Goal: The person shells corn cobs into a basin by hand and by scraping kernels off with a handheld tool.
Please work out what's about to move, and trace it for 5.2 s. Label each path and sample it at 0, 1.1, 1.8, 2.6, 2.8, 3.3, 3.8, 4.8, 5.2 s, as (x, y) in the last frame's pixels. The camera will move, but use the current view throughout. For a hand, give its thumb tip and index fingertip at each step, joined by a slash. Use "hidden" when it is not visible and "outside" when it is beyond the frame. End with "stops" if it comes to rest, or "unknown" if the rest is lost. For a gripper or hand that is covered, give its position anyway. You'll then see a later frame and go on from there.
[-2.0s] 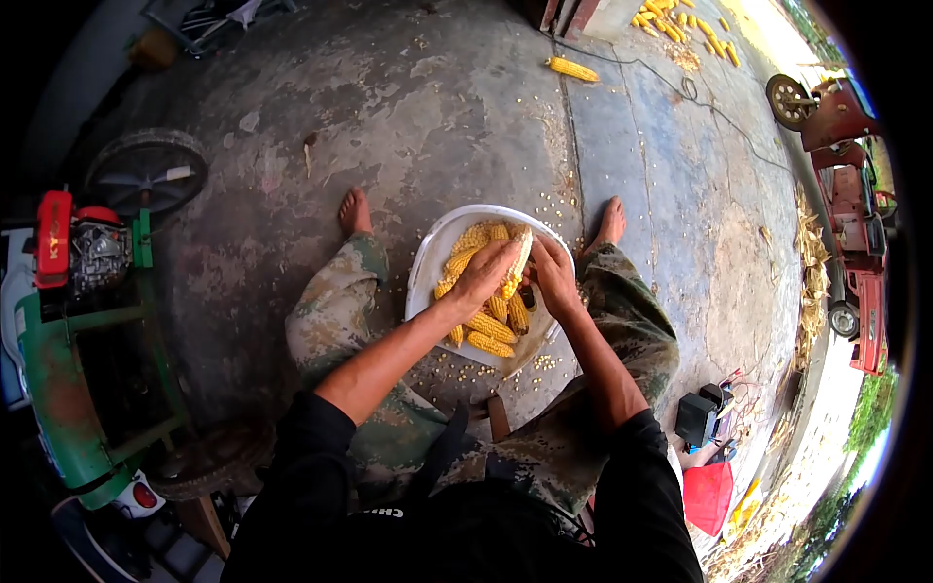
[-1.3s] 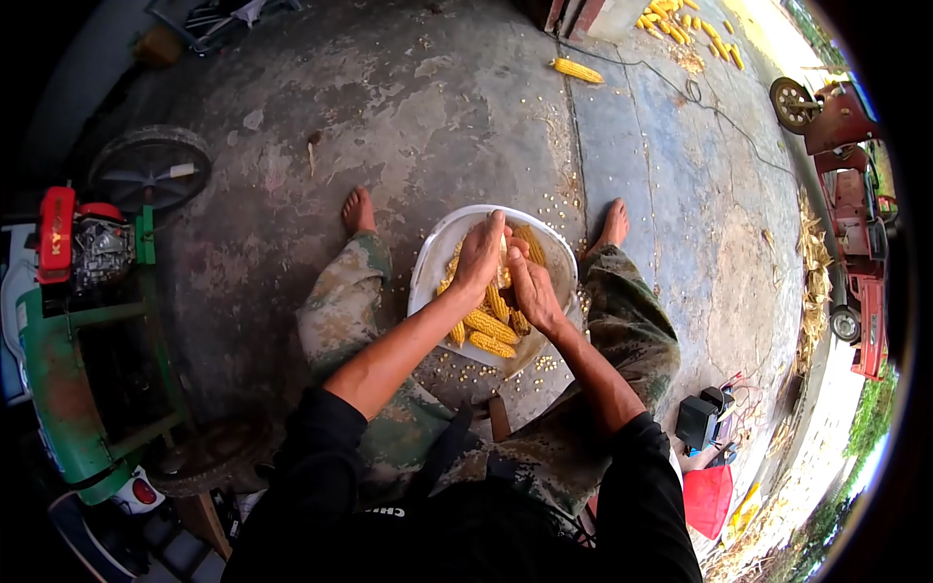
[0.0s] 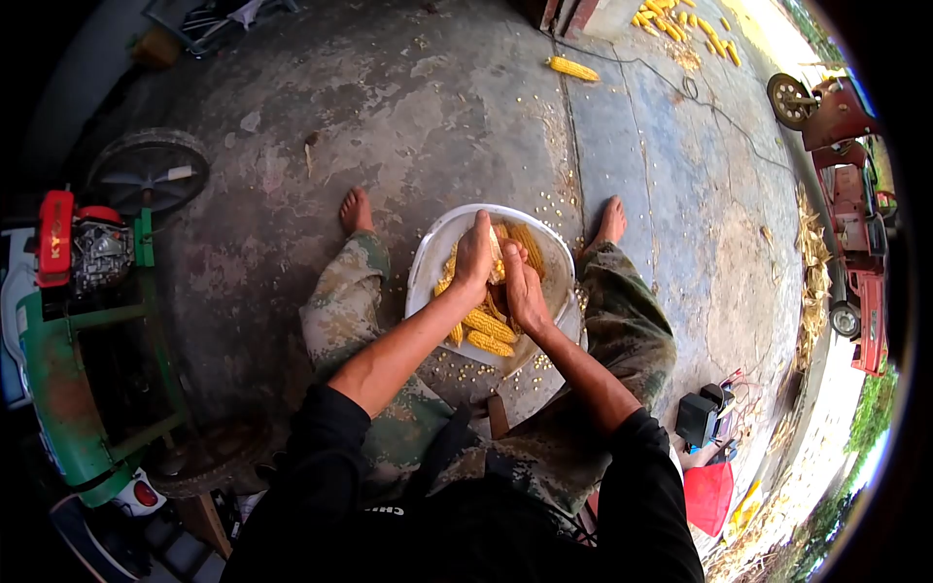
pale, mostly shelled corn cob: (496, 255) (497, 260) (492, 255) (494, 261) (495, 252) (654, 294) hidden hidden hidden
left hand: (480, 211)/(498, 233) (483, 215)/(500, 237) (479, 212)/(495, 235) (487, 217)/(493, 232) (489, 217)/(496, 234) (496, 219)/(495, 222) (498, 209)/(497, 208) (477, 199)/(478, 196) (475, 199)/(477, 198)
right hand: (511, 248)/(489, 262) (519, 246)/(494, 266) (511, 254)/(495, 259) (506, 257)/(498, 267) (500, 266)/(493, 272) (675, 315)/(665, 312) (814, 367)/(812, 359) (505, 322)/(509, 320) (483, 354)/(488, 338)

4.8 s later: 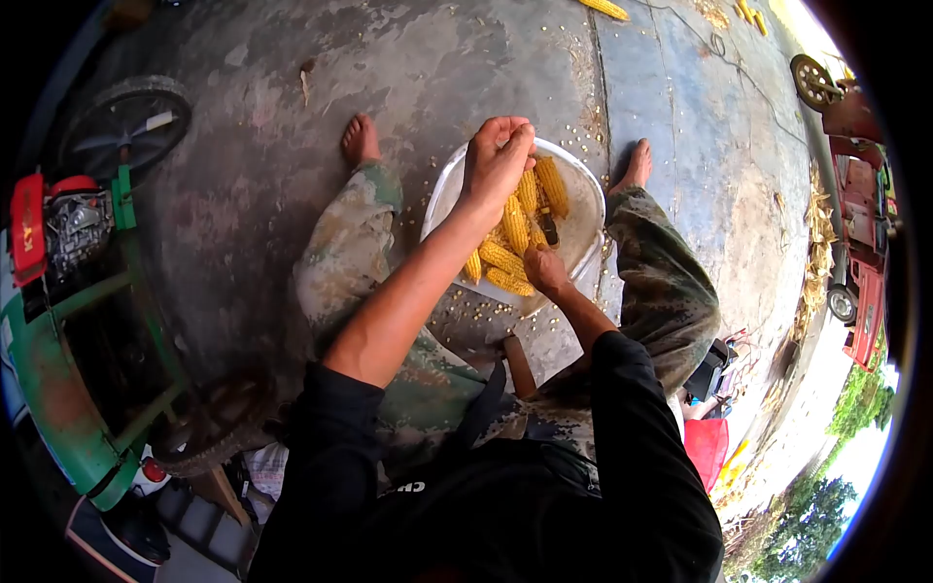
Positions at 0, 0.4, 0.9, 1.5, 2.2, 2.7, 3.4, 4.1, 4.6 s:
yellow corn cob: (509, 283) (499, 279) (508, 246) (524, 207) (540, 178) (547, 180) (483, 201) (496, 234) (499, 240)
screwdriver with black and yellow handle: (548, 229) (548, 229) (548, 229) (547, 229) (546, 229) (609, 243) (547, 325) (538, 303) (531, 290)
left hand: (529, 127)/(526, 124) (526, 127)/(525, 126) (542, 159)/(538, 156) (526, 217)/(513, 192) (522, 190)/(545, 178) (533, 178)/(568, 189) (467, 188)/(498, 197) (483, 218)/(504, 228) (485, 222)/(507, 233)
right hand: (528, 261)/(532, 259) (503, 295)/(509, 278) (500, 262)/(516, 248) (540, 219)/(536, 195) (538, 233)/(550, 228) (607, 254)/(598, 262) (561, 343)/(548, 317) (540, 311)/(535, 295) (534, 299)/(530, 287)

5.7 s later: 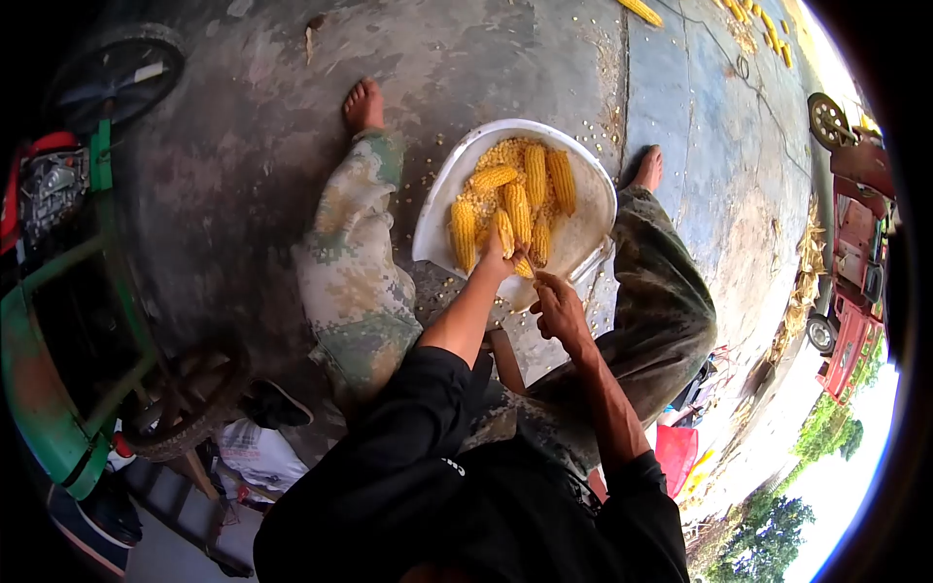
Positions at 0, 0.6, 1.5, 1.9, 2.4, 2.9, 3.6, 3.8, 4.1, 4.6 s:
yellow corn cob: (503, 233) (504, 233) (504, 233) (515, 230) (567, 241) (593, 194) (602, 191) (600, 189) (601, 206) (588, 200)
screwdriver with black and yellow handle: (536, 280) (528, 272) (537, 251) (568, 233) stops
left hand: (493, 221)/(513, 229) (492, 220)/(513, 229) (493, 220)/(510, 225) (509, 216)/(523, 233) (591, 241)/(588, 228) (625, 212)/(613, 197) (631, 205)/(626, 188) (628, 209)/(619, 182) (625, 199)/(630, 181) (619, 209)/(613, 179)
right hand: (542, 283)/(536, 275) (533, 279)/(529, 273) (543, 249)/(536, 242) (567, 231)/(578, 219) (610, 212)/(580, 203) (635, 185)/(609, 163) (635, 193)/(614, 165) (638, 187)/(616, 160) (640, 184)/(617, 159) (624, 194)/(604, 166)

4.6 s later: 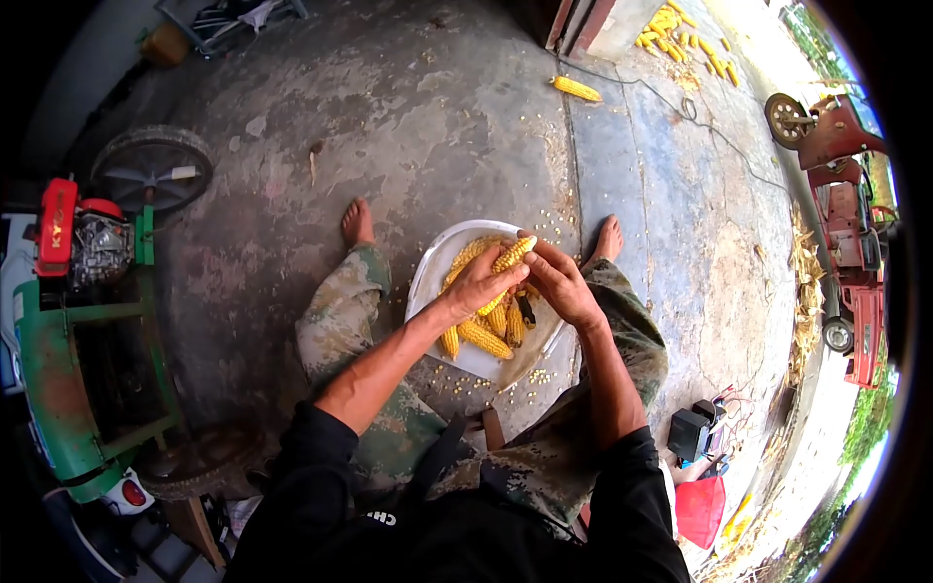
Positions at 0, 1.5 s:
yellow corn cob: (506, 270) (505, 250)
left hand: (527, 269)/(528, 249) (503, 223)/(516, 246)

